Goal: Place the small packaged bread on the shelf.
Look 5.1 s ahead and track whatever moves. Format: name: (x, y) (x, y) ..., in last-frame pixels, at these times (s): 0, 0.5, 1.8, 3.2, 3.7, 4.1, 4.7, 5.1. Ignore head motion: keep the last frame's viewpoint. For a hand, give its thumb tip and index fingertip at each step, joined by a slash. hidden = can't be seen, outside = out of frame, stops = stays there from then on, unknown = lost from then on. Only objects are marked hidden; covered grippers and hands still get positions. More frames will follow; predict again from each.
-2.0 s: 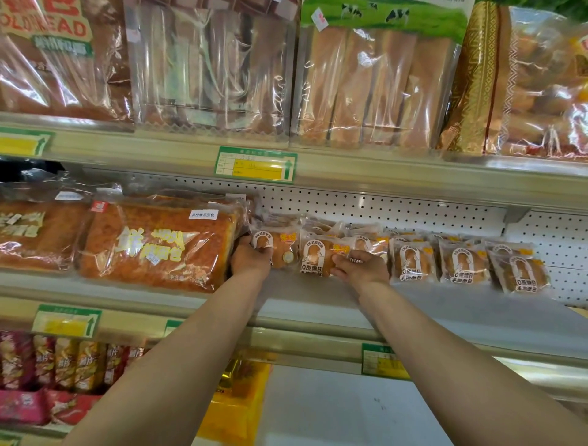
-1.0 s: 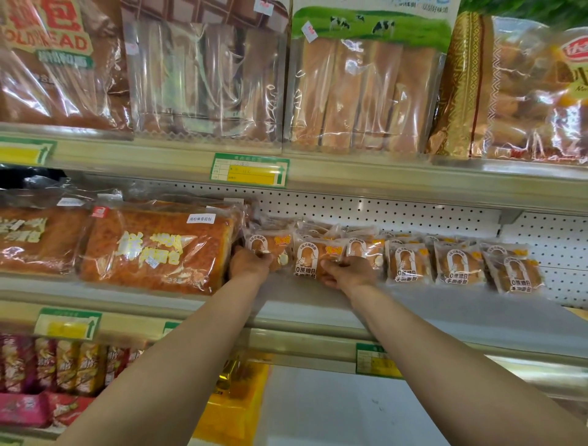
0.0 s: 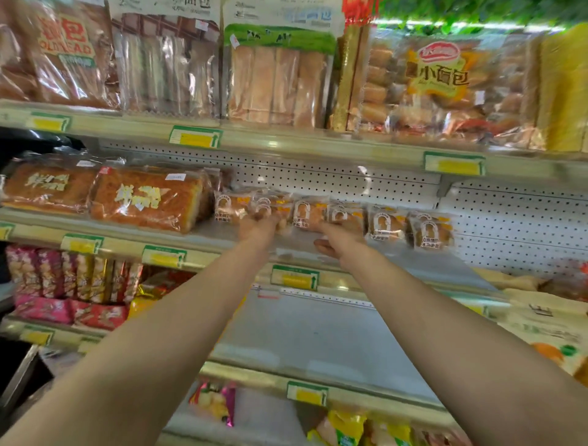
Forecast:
left hand: (277, 213)/(266, 217) (335, 284)/(326, 288) outside outside outside outside outside (310, 433)/(311, 435)
right hand: (312, 220)/(322, 223) (374, 286)/(378, 294) outside outside outside outside outside (401, 434)/outside

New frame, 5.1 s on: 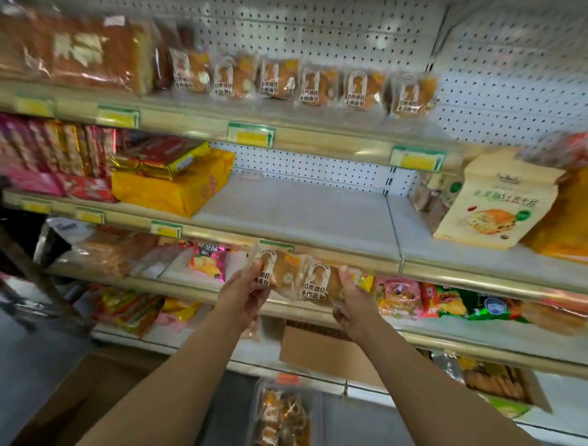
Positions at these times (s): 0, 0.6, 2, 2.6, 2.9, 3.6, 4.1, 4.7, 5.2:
small clear-wrapped bread packet: (276, 270) (281, 175) (270, 72) (273, 80) stops
small clear-wrapped bread packet: (323, 281) (340, 186) (330, 76) (325, 90) (325, 92) (325, 93) (326, 94) (325, 94) (322, 92)
left hand: (264, 265)/(267, 268) (276, 173)/(277, 175) (269, 62)/(246, 65) (272, 75)/(250, 68) (276, 73)/(254, 72) (271, 82)/(252, 68) (271, 88)/(244, 62) (267, 84)/(242, 69) (270, 69)/(248, 69)
right hand: (339, 265)/(334, 285) (356, 169)/(355, 180) (320, 59)/(351, 65) (321, 77)/(342, 80) (320, 79)/(344, 83) (323, 88)/(336, 91) (323, 83)/(339, 91) (331, 79)/(349, 90) (322, 70)/(338, 80)

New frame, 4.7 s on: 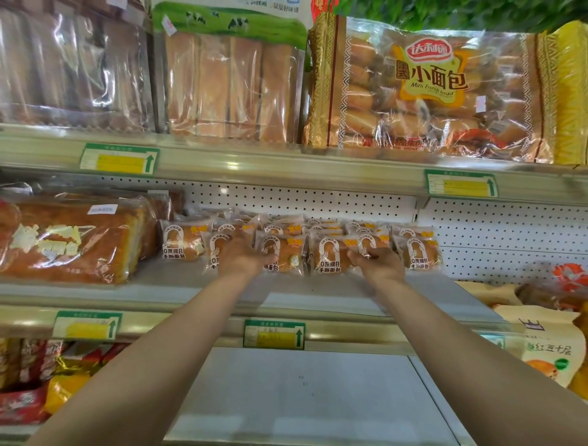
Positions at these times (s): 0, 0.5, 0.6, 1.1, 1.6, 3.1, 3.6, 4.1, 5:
left hand: (280, 256)/(246, 237) (292, 253)/(262, 247) (298, 258)/(268, 252) (337, 355)/(316, 361) outside outside outside outside outside
right hand: (348, 248)/(363, 253) (349, 251)/(360, 253) (352, 252)/(362, 254) (384, 344)/(387, 337) outside outside outside outside outside

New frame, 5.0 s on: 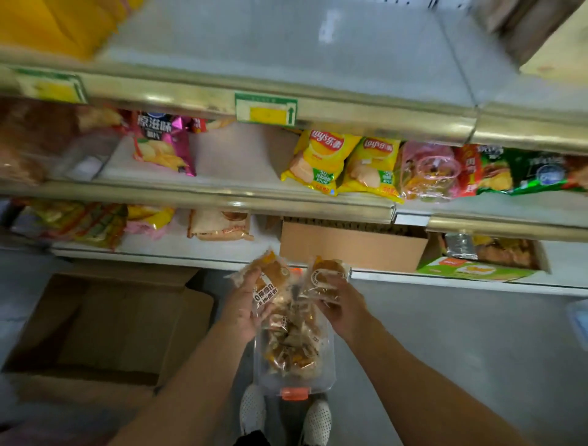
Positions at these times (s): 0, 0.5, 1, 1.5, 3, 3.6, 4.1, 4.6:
small clear-wrapped bread packet: (264, 280) (254, 159) outside hidden outside outside outside outside
small clear-wrapped bread packet: (325, 280) (365, 184) outside hidden outside outside outside outside
left hand: (262, 268)/(265, 279) (261, 138)/(263, 163) outside unknown
right hand: (319, 279)/(320, 281) (360, 179)/(367, 174) outside unknown

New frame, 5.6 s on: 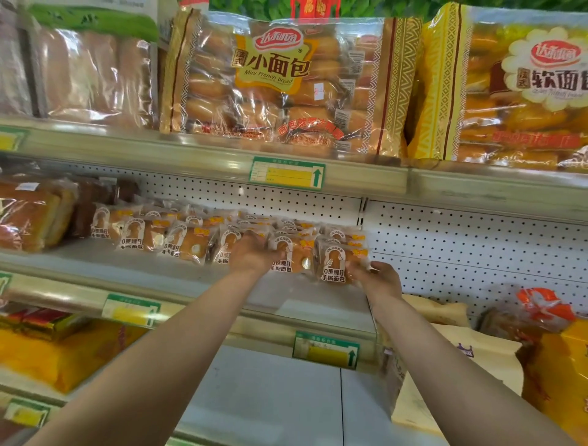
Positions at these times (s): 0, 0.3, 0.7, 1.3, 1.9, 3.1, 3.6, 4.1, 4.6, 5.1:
small clear-wrapped bread packet: (187, 242) (187, 242) (187, 242) (183, 235) (193, 233) (197, 232) (190, 232) (191, 237) stops
left hand: (284, 251)/(263, 249) (264, 243)/(250, 244) (183, 236)/(171, 238) (137, 234)/(132, 231) (136, 234)/(129, 227) (137, 230)/(126, 225) (134, 231)/(124, 228) (116, 227)/(118, 230) (112, 284)/(115, 283) outside
right hand: (348, 259)/(371, 263) (343, 236)/(363, 243) (250, 232)/(261, 233) (146, 237)/(155, 235) (142, 236)/(166, 227) (152, 236)/(175, 230) (148, 241)/(153, 235) (136, 236)/(138, 232) (134, 285)/(133, 285) outside

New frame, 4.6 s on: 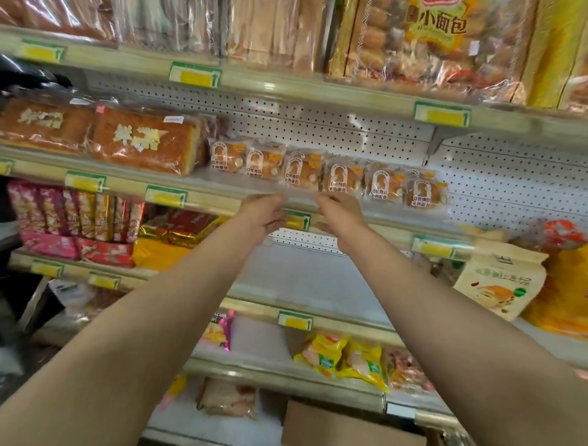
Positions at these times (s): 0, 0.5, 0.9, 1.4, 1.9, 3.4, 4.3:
left hand: (287, 197)/(282, 198) (307, 310)/(300, 314) (301, 392)/(297, 398) outside outside outside outside
right hand: (316, 196)/(314, 196) (330, 316)/(331, 325) (325, 396)/(322, 403) outside outside outside outside

